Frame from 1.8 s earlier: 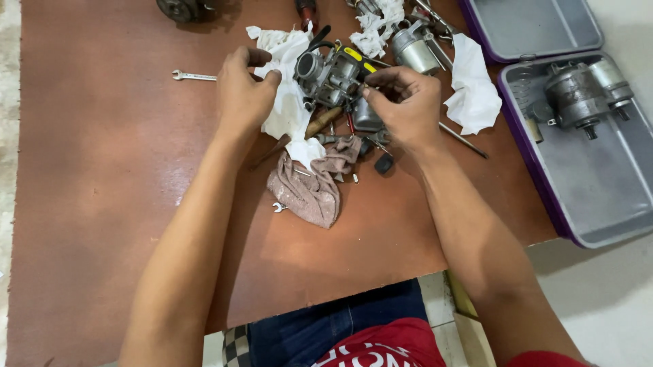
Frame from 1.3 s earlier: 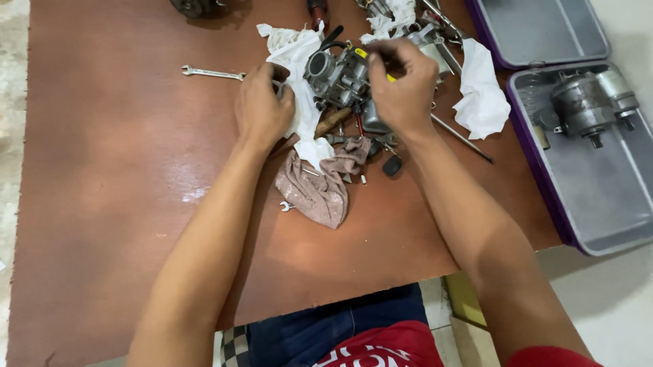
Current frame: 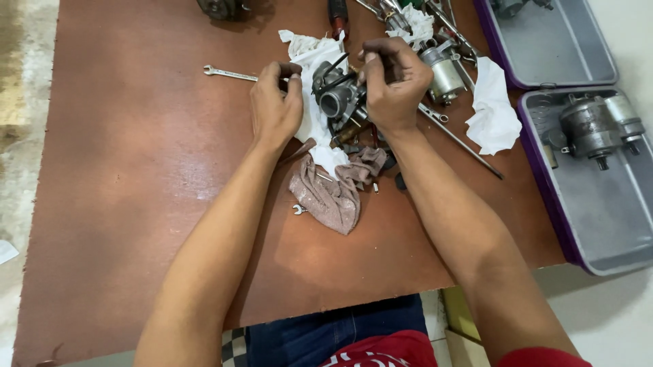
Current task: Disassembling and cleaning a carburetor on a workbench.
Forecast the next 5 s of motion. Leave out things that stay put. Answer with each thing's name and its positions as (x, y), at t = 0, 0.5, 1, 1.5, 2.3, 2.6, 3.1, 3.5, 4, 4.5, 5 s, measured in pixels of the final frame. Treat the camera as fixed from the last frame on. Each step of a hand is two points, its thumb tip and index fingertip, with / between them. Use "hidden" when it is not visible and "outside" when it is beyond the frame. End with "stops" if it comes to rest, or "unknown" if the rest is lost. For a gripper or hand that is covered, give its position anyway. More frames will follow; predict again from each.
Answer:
grey metal carburetor body: (340, 98) (350, 97) (348, 96) (344, 98) (341, 97) (339, 94) (326, 88) (314, 88) stops
small brass jet: hidden hidden hidden hidden hidden hidden (391, 84) (379, 92) (368, 97) stops
left hand: (294, 79)/(298, 74) (303, 76)/(311, 68) (305, 76)/(315, 73) (302, 70)/(313, 84) (315, 78)/(307, 99) (321, 84)/(314, 89) (325, 99)/(317, 78) (311, 78)/(295, 83) stops
right hand: (369, 54)/(364, 49) (383, 42)/(378, 37) (383, 40)/(377, 34) (377, 39)/(371, 33) (397, 66)/(396, 58) (403, 86)/(407, 73) (393, 90)/(396, 75) (381, 99)/(383, 82) (372, 103)/(373, 97) stops

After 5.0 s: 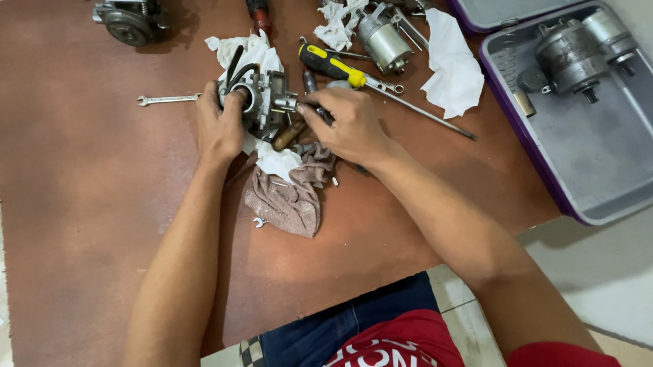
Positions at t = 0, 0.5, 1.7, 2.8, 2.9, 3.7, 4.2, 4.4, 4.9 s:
grey metal carburetor body: (259, 101) (260, 100) (262, 102) (245, 85) (243, 85) (174, 68) (103, 73) (64, 70) (26, 72)
small brass jet: (299, 105) (299, 104) (301, 105) (275, 80) (274, 80) (193, 50) (54, 54) outside outside
left hand: (243, 92)/(234, 103) (245, 92)/(234, 104) (246, 94)/(235, 106) (208, 86)/(223, 91) (206, 85)/(220, 93) (127, 91)/(167, 61) (101, 106)/(136, 77) (65, 102)/(99, 66) (37, 108)/(60, 63)
right hand: (305, 105)/(304, 100) (302, 107)/(306, 101) (303, 110)/(305, 102) (353, 75)/(349, 72) (357, 76)/(353, 71) (350, 80)/(348, 74) (282, 107)/(280, 102) (270, 108)/(271, 101) (198, 99)/(203, 90)

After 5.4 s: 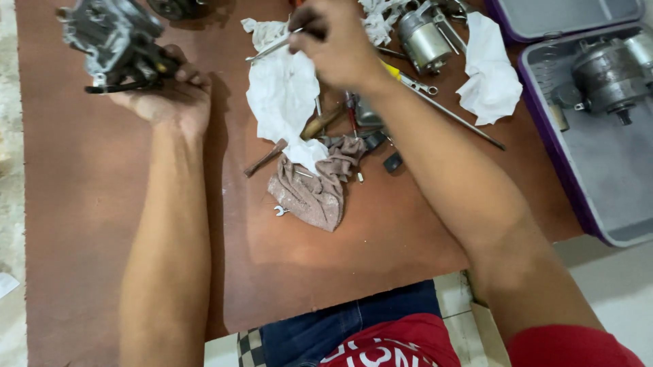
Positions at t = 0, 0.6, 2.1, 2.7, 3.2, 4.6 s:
grey metal carburetor body: (115, 43) (265, 59) (283, 76) (286, 82) (290, 86) (278, 64)
shiny silver combination wrench: (273, 46) (379, 41) (324, 58) (329, 71) (334, 56) (372, 7)
small brass jet: (63, 14) (288, 56) (304, 77) (309, 86) hidden (303, 68)
left hand: (106, 77)/(151, 50) (211, 64)/(255, 48) (235, 68)/(264, 76) (241, 68)/(266, 84) (248, 69)/(266, 84) (231, 61)/(256, 69)
right hand: (295, 43)/(290, 28) (396, 1)/outside (326, 64)/(307, 53) (336, 74)/(311, 73) (335, 68)/(313, 78) outside

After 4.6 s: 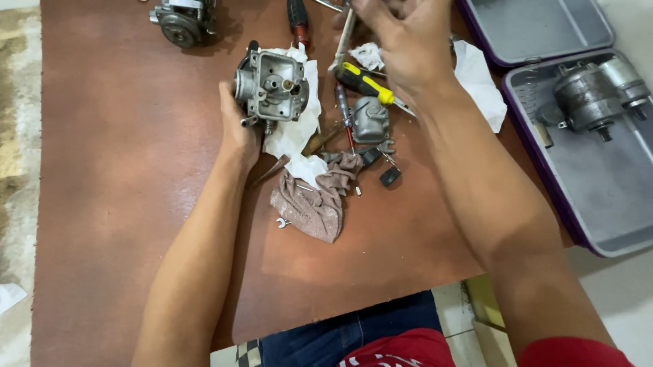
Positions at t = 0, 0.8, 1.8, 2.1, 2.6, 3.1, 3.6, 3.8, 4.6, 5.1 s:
grey metal carburetor body: (272, 86) (279, 91) (267, 81) (234, 76) (226, 76) (230, 77) (228, 80) (228, 80) (212, 78) (215, 80)
shiny silver combination wrench: (345, 37) (306, 50) (298, 80) (312, 101) (311, 136) (399, 142) (327, 217) (317, 186) (286, 103) (299, 112)
small brass jet: (295, 89) (300, 92) (287, 75) (233, 60) (217, 60) (221, 62) (216, 67) (218, 67) (191, 66) (196, 68)
left hand: (229, 83)/(252, 90) (235, 82)/(262, 94) (223, 84)/(252, 89) (199, 88)/(237, 83) (187, 90)/(242, 85) (186, 91)/(245, 88) (187, 92)/(239, 92) (187, 93)/(242, 87) (173, 104)/(238, 90) (176, 102)/(241, 91)
right hand: outside (309, 25)/(306, 14) (297, 98)/(311, 84) (314, 112)/(313, 102) (327, 140)/(315, 130) (411, 149)/(397, 140) (340, 215)/(338, 214) (329, 179)/(328, 178) (298, 111)/(298, 100) (347, 135)/(330, 121)

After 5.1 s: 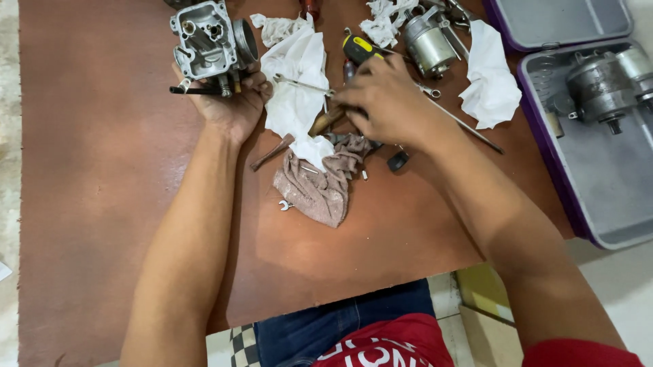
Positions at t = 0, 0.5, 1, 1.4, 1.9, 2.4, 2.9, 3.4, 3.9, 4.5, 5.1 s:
grey metal carburetor body: (211, 43) (210, 44) (212, 48) (211, 46) (209, 46) (214, 50) (213, 50) (217, 50) (217, 49) (228, 52) (241, 57)
wooden-handled tool: (328, 120) (360, 98) (386, 66) stops
pinkish-brown rag: (316, 188) (316, 188) (316, 188) (316, 188) (314, 190) (308, 192) (295, 223) (301, 222) (301, 222) (301, 222) (308, 220)
small dark open-end wrench: (286, 205) (286, 205) (286, 205) (286, 205) (286, 205) (286, 205) (307, 201) (302, 201) (325, 200) (311, 196) (360, 146)
small brass jet: (189, 28) (186, 29) (189, 33) (187, 32) (185, 32) (193, 36) (192, 34) (195, 33) (198, 33) (219, 40) (240, 50)
left hand: (167, 67)/(240, 57) (172, 63)/(239, 57) (172, 66)/(241, 61) (171, 65)/(239, 59) (169, 65)/(235, 63) (173, 66)/(238, 62) (169, 67)/(239, 61) (171, 66)/(239, 62) (171, 64)/(241, 56) (181, 59)/(248, 55) (190, 57)/(256, 45)
right hand: (355, 114)/(338, 98) (385, 96)/(372, 84) (410, 79)/(402, 62) (410, 78)/(403, 64) (343, 174)/(344, 163) (326, 218)/(324, 212) (320, 243)/(311, 236) (334, 189)/(315, 191) (333, 205)/(343, 191) (339, 202)/(342, 192) (377, 127)/(374, 107)

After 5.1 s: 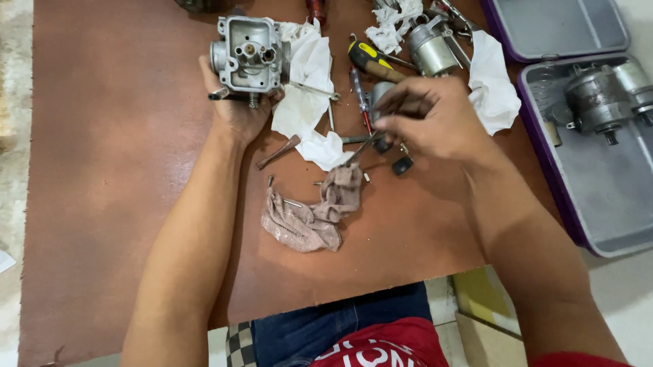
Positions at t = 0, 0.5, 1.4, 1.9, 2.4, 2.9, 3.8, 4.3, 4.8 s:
grey metal carburetor body: (250, 57) (266, 66) (284, 81) (285, 89) (286, 91) (286, 92) (284, 94) (283, 89) (288, 84)
small dark open-end wrench: (364, 146) (366, 108) (378, 67) (342, 80) (344, 81) (340, 86) (327, 92) (323, 97) (319, 89)
small brass jet: (250, 50) (273, 66) (300, 90) (299, 102) (300, 105) (300, 107) (302, 109) (299, 103) (305, 93)
left hand: (201, 55)/(265, 46) (220, 53)/(266, 46) (242, 61)/(260, 75) (244, 67)/(256, 81) (247, 66)/(285, 61) (249, 68)/(287, 60) (250, 68)/(268, 80) (274, 88)/(261, 76) (256, 65)/(264, 77)
right hand: (381, 129)/(378, 109) (378, 94)/(375, 87) (371, 78)/(372, 67) (329, 89)/(324, 80) (332, 94)/(330, 88) (341, 98)/(335, 92) (328, 99)/(323, 98) (330, 99)/(324, 91) (310, 93)/(338, 83)

